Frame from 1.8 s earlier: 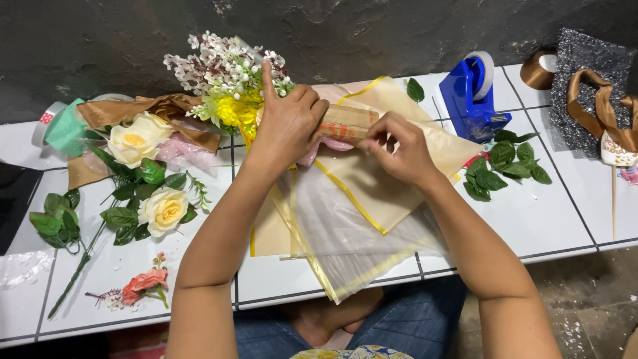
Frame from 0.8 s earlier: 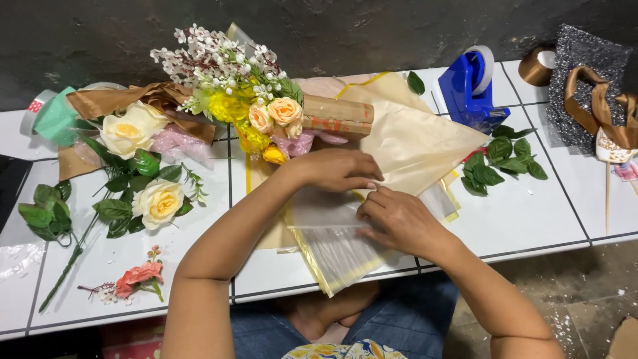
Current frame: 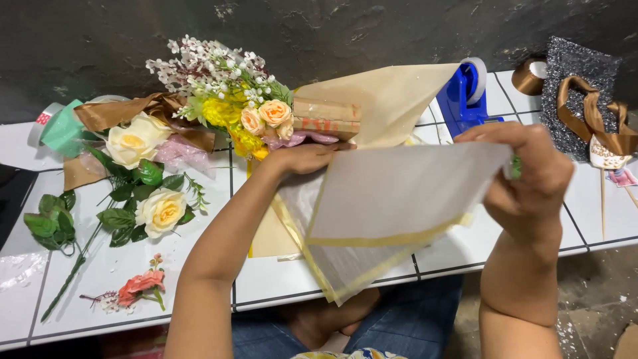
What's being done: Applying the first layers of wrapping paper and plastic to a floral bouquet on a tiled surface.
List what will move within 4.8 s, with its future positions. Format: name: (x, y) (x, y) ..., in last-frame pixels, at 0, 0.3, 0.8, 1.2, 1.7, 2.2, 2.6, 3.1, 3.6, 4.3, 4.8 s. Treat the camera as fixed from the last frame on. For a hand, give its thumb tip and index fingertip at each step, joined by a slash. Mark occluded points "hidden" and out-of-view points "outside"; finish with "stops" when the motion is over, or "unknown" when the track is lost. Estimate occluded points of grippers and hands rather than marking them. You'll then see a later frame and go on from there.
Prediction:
translucent plastic sheet with yellow border: (399, 194) (390, 150) (346, 179) (355, 175) (359, 176) (352, 182) (353, 183) (345, 189) (345, 195) (346, 204) (351, 204)
folded beige wrapping paper with yellow border: (384, 108) (442, 101) (397, 118) stops
left hand: (341, 153)/(350, 149) (322, 145)/(334, 150) (303, 114)/(302, 86) (367, 203)/(376, 196) (359, 177)/(343, 191) (330, 201)/(334, 175) (327, 199)/(337, 171) (366, 195)/(401, 170) (358, 169)/(362, 179) (356, 193)/(362, 175) (352, 201)/(355, 189)
right hand: (466, 149)/(484, 140) (468, 163)/(502, 160) (380, 215)/(379, 222) (374, 231)/(371, 231) (413, 197)/(417, 196) (401, 192)/(413, 183) (402, 196)/(416, 164) (404, 192)/(407, 178) (420, 192)/(404, 187) (415, 194)/(424, 190) (422, 188)/(430, 183)

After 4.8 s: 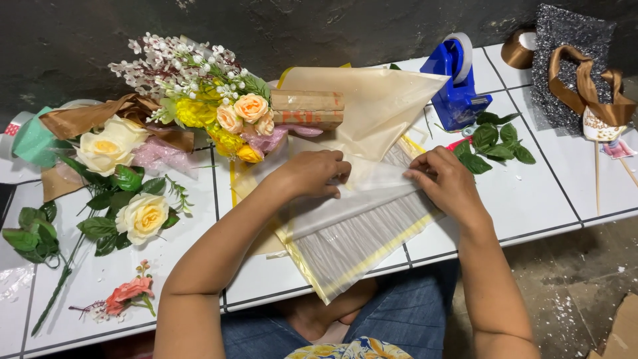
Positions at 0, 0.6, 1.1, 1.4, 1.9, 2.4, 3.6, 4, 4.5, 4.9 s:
left hand: (337, 195)/(339, 182) (335, 200)/(349, 170) (332, 191)/(342, 171) (314, 152)/(315, 140) (310, 163)/(310, 150) (341, 196)/(349, 185) (351, 195)/(365, 185) stops
right hand: (406, 176)/(415, 170) (432, 173)/(434, 170) (375, 199)/(367, 173) (369, 208)/(355, 182) (369, 207)/(357, 177) (372, 203)/(364, 171) (483, 87)/(485, 94) (485, 107)/(482, 111) stops

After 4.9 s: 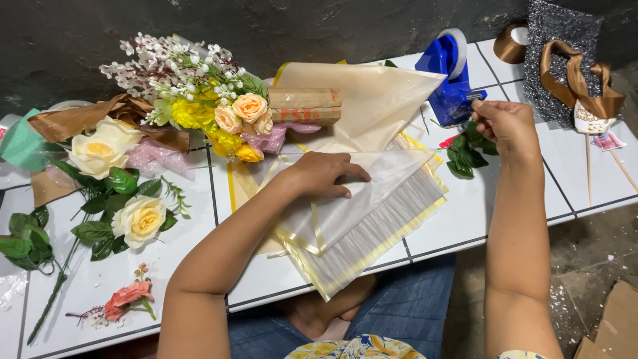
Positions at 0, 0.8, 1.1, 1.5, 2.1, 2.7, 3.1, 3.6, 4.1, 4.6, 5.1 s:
artificial flower bouquet with cardboard handle: (228, 99) (228, 99) (228, 99) (228, 99) (228, 99) (228, 99) (228, 99) (228, 99) (218, 119) (222, 136) (219, 137)
translucent plastic sheet with yellow border: (339, 199) (338, 201) (338, 202) (338, 202) (337, 203) (334, 193) (365, 106) (316, 19) (240, 83) (280, 54) (236, 81)
left hand: (348, 196)/(365, 180) (346, 197)/(364, 178) (346, 197)/(363, 178) (346, 198)/(363, 178) (345, 197)/(364, 179) (341, 179)/(353, 163) (257, 73)/(263, 55) (169, 37)/(160, 1) (161, 44)/(150, 3) (142, 64)/(152, 29) (154, 39)/(144, 10)
right hand: (478, 103)/(477, 106) (382, 182)/(380, 163) (368, 190)/(370, 182) (366, 190)/(365, 189) (391, 207)/(370, 199) (384, 176)/(379, 155) (452, 126)/(452, 115) (378, 71)/(377, 62) (323, 118)/(316, 103) (335, 116)/(339, 104) (309, 163)/(319, 116)

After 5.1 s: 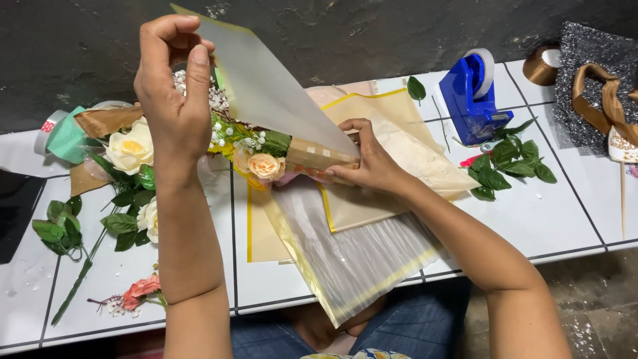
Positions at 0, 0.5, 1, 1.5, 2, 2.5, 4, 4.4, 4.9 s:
artificial flower bouquet with cardboard handle: (249, 142) (254, 147) (249, 150) (218, 139) (213, 144) (241, 143) (244, 132) stops
translucent plastic sheet with yellow border: (269, 90) (269, 129) (264, 150) (280, 182) (275, 192) (242, 173) (250, 166) (249, 160) (244, 151)
left hand: (201, 50)/(195, 24) (205, 59)/(221, 60) (176, 47)/(185, 43) (306, 159)/(308, 128) (288, 154)/(291, 128) (295, 151)/(307, 117) (278, 154)/(294, 102) (337, 159)/(342, 122) (302, 131)/(312, 104)
right hand: (332, 172)/(345, 126) (335, 179)/(338, 140) (353, 179)/(341, 140) (344, 176)/(335, 139) (325, 173)/(320, 144) (343, 173)/(347, 115) (322, 165)/(330, 114) (327, 157)/(336, 115) (329, 162)/(331, 111)

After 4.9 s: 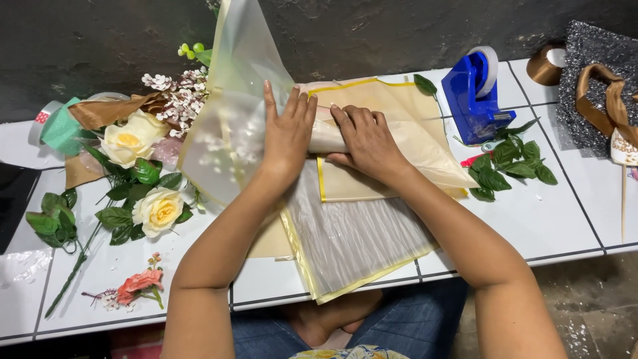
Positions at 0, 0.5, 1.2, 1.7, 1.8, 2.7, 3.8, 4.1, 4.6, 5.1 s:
translucent plastic sheet with yellow border: (244, 145) (239, 153) (235, 157) (231, 142) (231, 147) (240, 139) (227, 121) stops
left hand: (303, 126)/(314, 98) (308, 129)/(319, 121) (283, 111)/(297, 111) (305, 116)/(310, 112) (322, 137)/(327, 137) (310, 125)/(320, 119) (321, 145)/(320, 116) (317, 145)/(316, 117) stops
right hand: (329, 157)/(333, 106) (330, 156)/(332, 106) (328, 150)/(333, 104) (330, 149)/(336, 104) (331, 149)/(337, 104) (356, 160)/(366, 95) (361, 150)/(360, 112) stops

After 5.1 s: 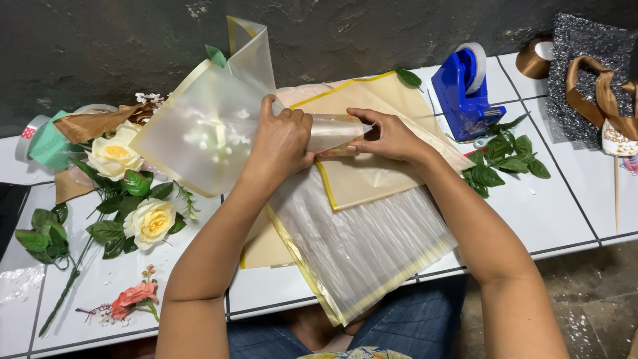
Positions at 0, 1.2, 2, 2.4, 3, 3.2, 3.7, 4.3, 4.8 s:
right hand: (350, 152)/(348, 114) (505, 99)/(506, 97) (501, 119)/(498, 126) (498, 122)/(495, 127) (390, 149)/(382, 139) (335, 151)/(338, 132) (323, 148)/(332, 145) (328, 153)/(345, 153) (410, 151)/(412, 146)

